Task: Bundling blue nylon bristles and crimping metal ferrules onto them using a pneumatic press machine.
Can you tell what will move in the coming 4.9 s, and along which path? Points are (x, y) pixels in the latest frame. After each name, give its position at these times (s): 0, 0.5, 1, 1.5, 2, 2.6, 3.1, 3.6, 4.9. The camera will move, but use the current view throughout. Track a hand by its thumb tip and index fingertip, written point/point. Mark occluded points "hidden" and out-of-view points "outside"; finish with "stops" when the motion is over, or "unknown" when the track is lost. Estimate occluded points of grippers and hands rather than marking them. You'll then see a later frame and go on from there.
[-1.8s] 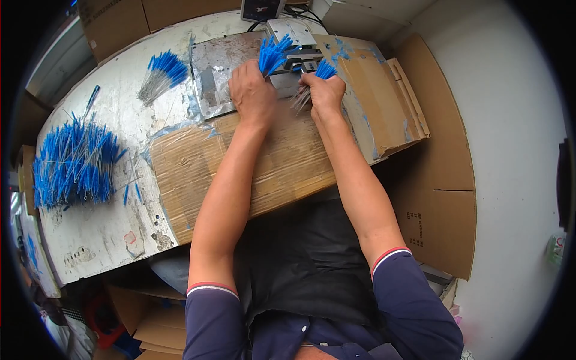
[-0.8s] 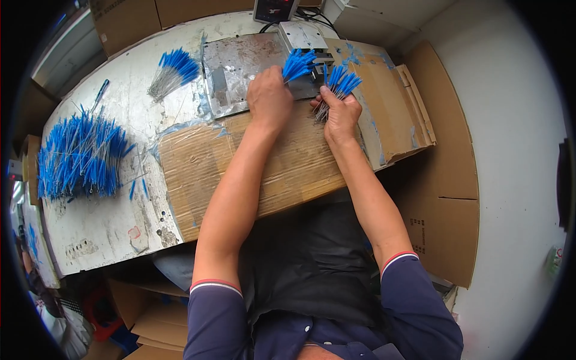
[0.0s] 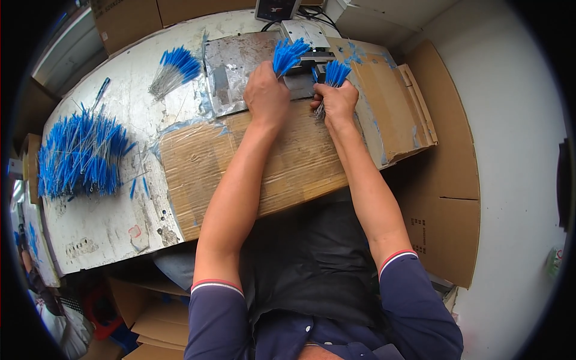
bundle of blue-tipped wire brushes: (285, 59) (294, 64) (298, 66) (282, 57) (286, 56) (296, 64) stops
bundle of blue-tipped wire brushes: (333, 83) (335, 86) (332, 86) (337, 84) (334, 77) (336, 86) (335, 87) (320, 90) (338, 88)
left hand: (278, 73)/(273, 69) (282, 78)/(279, 69) (284, 81)/(283, 71) (275, 74)/(272, 68) (275, 72)/(273, 64) (281, 78)/(282, 74) (280, 81)/(281, 71) (294, 73)/(293, 65) (285, 78)/(282, 69)
right hand: (315, 84)/(324, 82) (322, 81)/(326, 82) (324, 86)/(325, 87) (319, 84)/(326, 82) (318, 76)/(324, 76) (323, 82)/(328, 80) (323, 84)/(326, 85) (306, 94)/(309, 91) (328, 79)/(329, 82)

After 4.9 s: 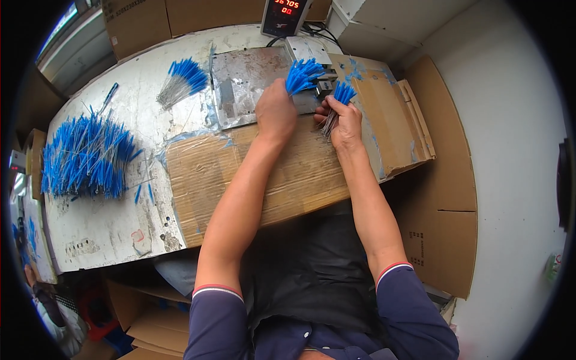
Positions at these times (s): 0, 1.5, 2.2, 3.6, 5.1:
bundle of blue-tipped wire brushes: (300, 79) (281, 71) (297, 78) (263, 66) (302, 80)
left hand: (288, 94)/(285, 85) (275, 87)/(273, 81) (284, 92)/(283, 87) (269, 78)/(265, 77) (287, 95)/(285, 85)

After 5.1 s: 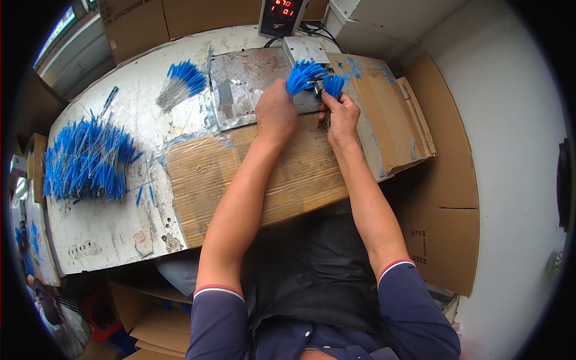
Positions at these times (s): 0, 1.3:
bundle of blue-tipped wire brushes: (301, 79) (279, 71)
left hand: (287, 94)/(285, 84) (273, 89)/(270, 80)

